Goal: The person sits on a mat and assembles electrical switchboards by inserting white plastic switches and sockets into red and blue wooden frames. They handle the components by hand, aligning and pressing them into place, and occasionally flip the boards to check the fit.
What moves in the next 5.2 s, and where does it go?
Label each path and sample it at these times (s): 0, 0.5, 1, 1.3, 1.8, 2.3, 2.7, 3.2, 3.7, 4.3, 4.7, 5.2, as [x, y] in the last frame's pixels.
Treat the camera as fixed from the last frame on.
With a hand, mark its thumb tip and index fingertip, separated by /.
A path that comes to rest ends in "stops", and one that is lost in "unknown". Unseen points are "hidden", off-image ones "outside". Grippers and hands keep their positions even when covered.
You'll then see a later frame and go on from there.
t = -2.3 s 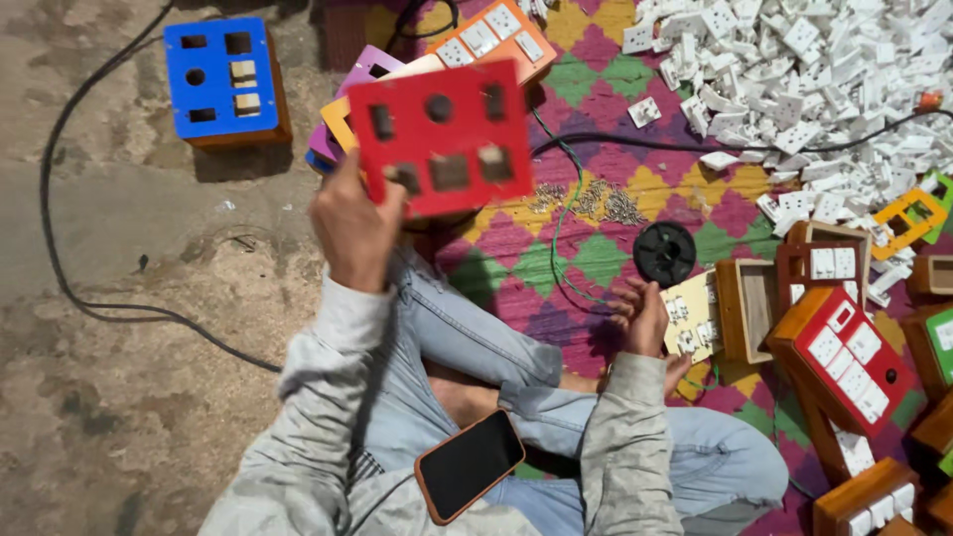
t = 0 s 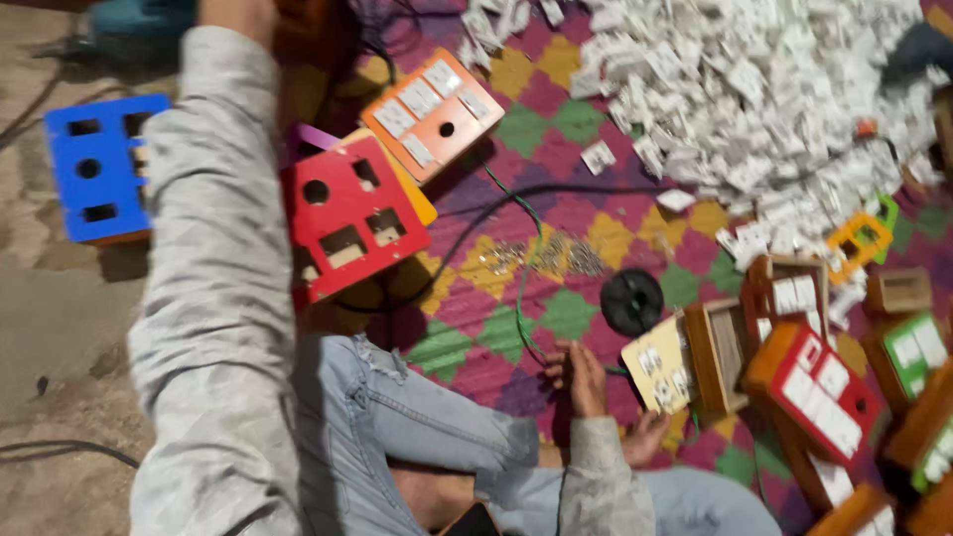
blue faceplate: hidden hidden [728, 345] [772, 513] [693, 468] [705, 497] [824, 523] [673, 286] [521, 353] [549, 375] [527, 357] [507, 352]
open wooden box: hidden hidden [769, 442] [833, 486] outside outside outside [826, 404] [554, 322] [554, 376] stops
dark purple faceplate: hidden hidden [776, 459] outside [740, 473] [752, 479] stops
right hand: [576, 346]/[558, 344] [511, 337]/[502, 338] [469, 326]/[465, 331] [427, 406]/[428, 409] [407, 389]/[409, 391] [428, 378]/[431, 379] [452, 305]/[452, 304] [739, 362]/[695, 314] [543, 367]/[576, 340] [597, 364]/[609, 340] [640, 295]/[632, 291] unknown

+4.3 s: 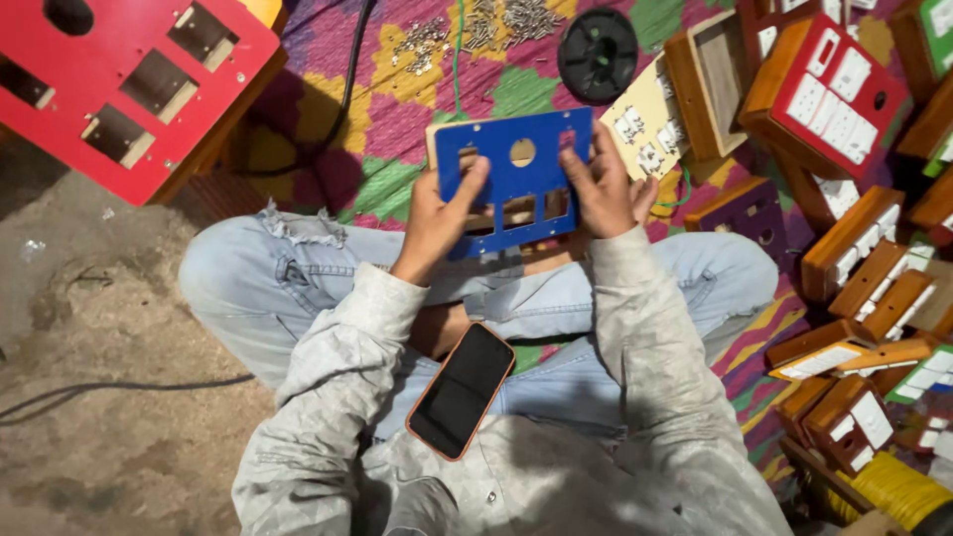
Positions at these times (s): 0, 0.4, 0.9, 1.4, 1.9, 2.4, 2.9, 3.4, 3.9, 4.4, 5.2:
blue faceplate: [514, 182] [483, 170] [459, 172] [447, 117] [496, 122] [478, 125] [445, 97] [412, 105] [443, 108] [486, 110] [503, 125]
white plastic socket: hidden hidden hidden hidden [492, 177] [459, 171] [429, 159] [403, 163] [430, 171] [453, 164] [470, 184]
left hand: [480, 163]/[487, 172] [436, 151]/[455, 173] [376, 158]/[430, 163] [396, 139]/[420, 117] [404, 133]/[455, 117] [446, 149]/[445, 125] [445, 157]/[410, 119] [424, 161]/[381, 121] [449, 169]/[411, 124] [469, 167]/[441, 115] [486, 187]/[473, 133]
right hand: [566, 152]/[576, 119] [603, 48]/[594, 46] unknown

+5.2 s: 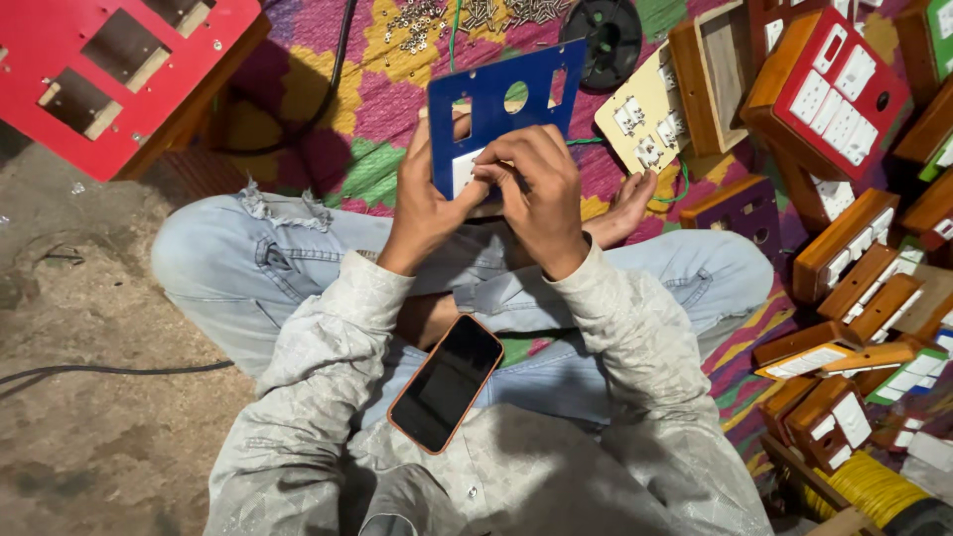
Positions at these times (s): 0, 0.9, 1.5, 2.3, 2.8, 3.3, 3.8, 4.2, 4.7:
blue faceplate: [503, 113] [521, 99] [528, 101] [207, 37] [271, 43] [338, 22] [436, 71] [452, 80] [465, 91]
white plastic socket: [468, 173] [477, 150] [487, 154] [308, 152] [332, 138] [369, 126] [434, 151] [445, 161] [452, 167]
left hand: [483, 177]/[472, 120] [514, 196]/[456, 102] [504, 199]/[482, 132] [239, 203]/[294, 127] [240, 163]/[343, 118] [287, 124]/[385, 85] [367, 130]/[443, 113] [382, 139]/[448, 116] [390, 141]/[457, 122]
right hand: [485, 165]/[488, 158] [603, 84]/[574, 87] [610, 81]/[585, 101] [442, 55]/[444, 42] [438, 48]/[440, 39] [481, 23]/[485, 16] [506, 168]/[512, 145] [486, 169]/[489, 153] [489, 166]/[489, 151]

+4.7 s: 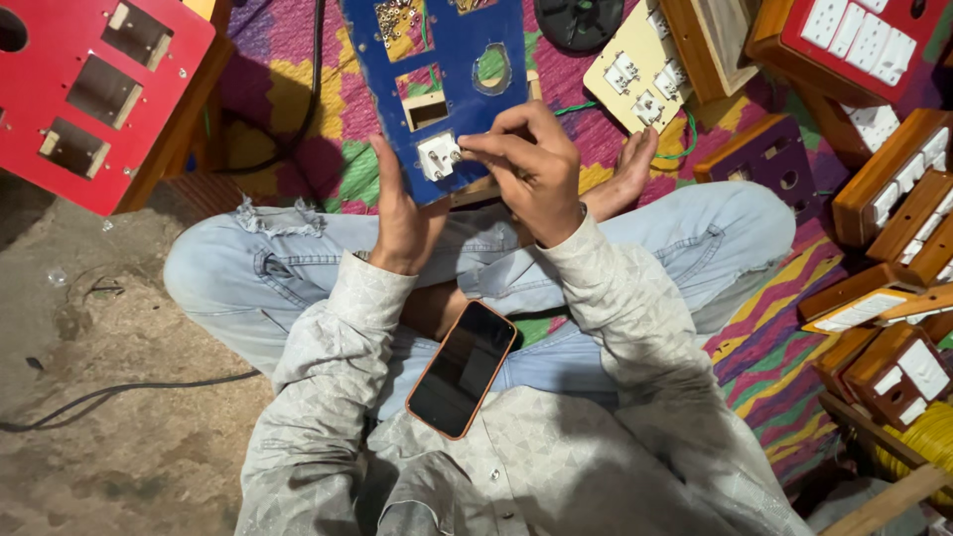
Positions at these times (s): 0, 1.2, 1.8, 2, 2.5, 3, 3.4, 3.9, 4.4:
blue faceplate: [439, 77] [425, 81] [422, 82] [425, 80] [426, 82] [427, 81] [471, 68] [407, 65] [355, 59]
white plastic socket: [438, 156] [427, 154] [424, 155] [427, 155] [428, 156] [428, 157] [444, 136] [403, 137] [377, 134]
left hand: [371, 140]/[437, 111] [350, 137]/[425, 104] [348, 137]/[417, 99] [348, 137]/[420, 101] [351, 137]/[421, 101] [355, 143]/[426, 109] [496, 177]/[410, 113] [385, 117]/[383, 104] [362, 111]/[355, 102]
right hand: [472, 149]/[467, 135] [458, 181]/[472, 146] [452, 182]/[470, 146] [449, 183]/[476, 149] [448, 184]/[478, 146] [447, 186]/[484, 143] [527, 107]/[520, 77] [488, 131]/[485, 97] outside

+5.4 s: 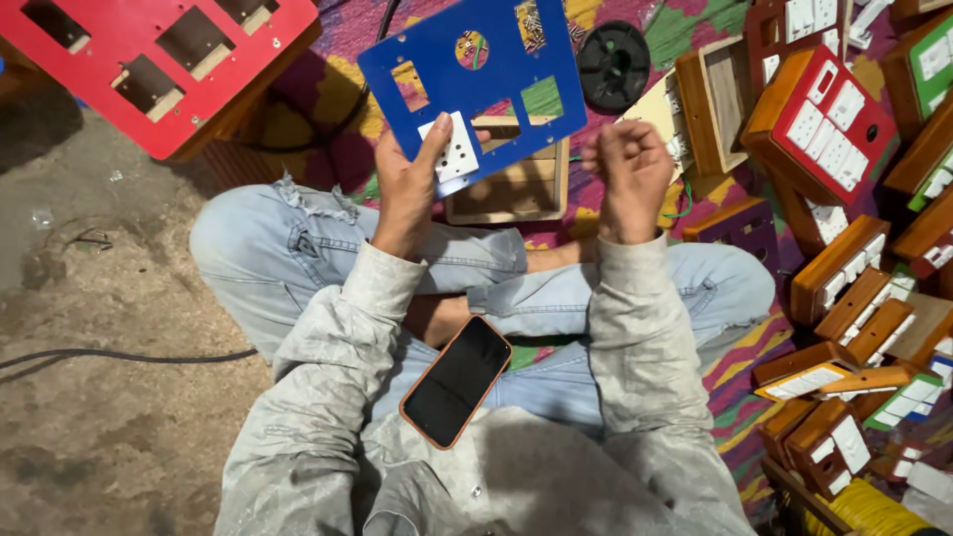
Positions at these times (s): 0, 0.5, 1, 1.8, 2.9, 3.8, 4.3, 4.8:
blue faceplate: [474, 83] [473, 94] [485, 97] [492, 106] [529, 90] [505, 140] [445, 124] [407, 139]
white plastic socket: [450, 146] [454, 156] [466, 162] [472, 159] [520, 157] [522, 190] [427, 91] [401, 114]
left hand: [444, 118]/[454, 114] [456, 129]/[464, 123] [469, 144]/[461, 127] [478, 151]/[464, 133] [517, 209]/[452, 132] [511, 237]/[542, 185] [395, 104]/[412, 86] [381, 119]/[388, 100]
right hand: [605, 127]/[607, 131] [500, 204]/[493, 189] [485, 198]/[479, 188] [483, 196]/[486, 183] [548, 174]/[551, 142] [568, 179]/[554, 141] [574, 109]/[581, 87] [474, 67]/[478, 52]

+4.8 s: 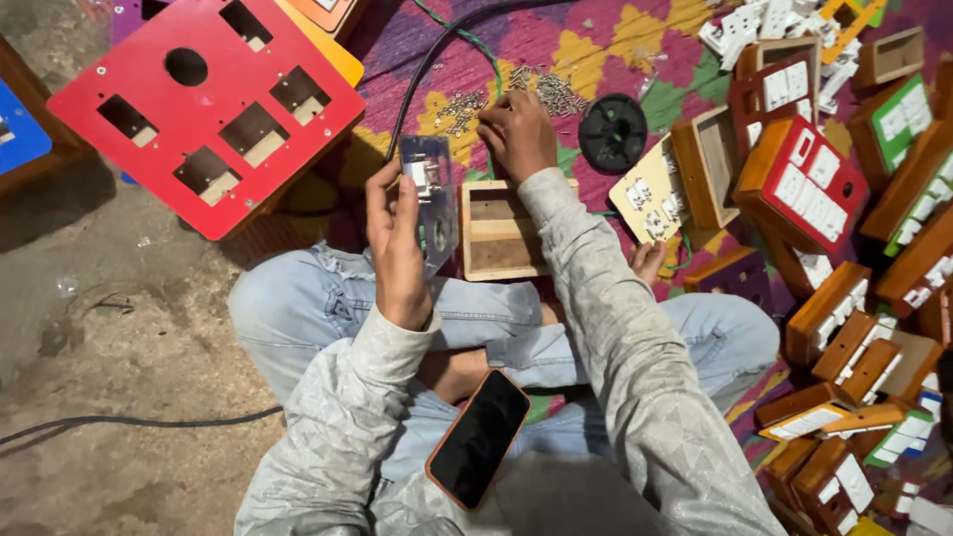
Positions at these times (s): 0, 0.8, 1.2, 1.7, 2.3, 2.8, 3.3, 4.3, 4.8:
blue faceplate: [427, 201] [447, 179] [461, 171] [502, 214] [506, 218] [509, 226] [511, 221] stops
white plastic socket: [421, 179] [436, 151] [447, 140] [500, 179] [507, 185] [512, 196] [511, 193] [510, 191] [512, 184]
left hand: [405, 185]/[409, 165] [413, 148]/[423, 139] [420, 135]/[434, 128] [482, 168]/[495, 167] [489, 176]/[502, 173] [499, 187]/[511, 179] [495, 185]/[507, 178] [493, 182]/[505, 178] [487, 174]/[501, 176]
right hand: [481, 129]/[484, 117] [464, 94]/[470, 85] [516, 71]/[526, 68] [526, 191]/[527, 179] [529, 192]/[529, 180] [531, 195]/[530, 188] [529, 194]/[530, 185] [529, 201]/[537, 187] [532, 186]/[539, 174]

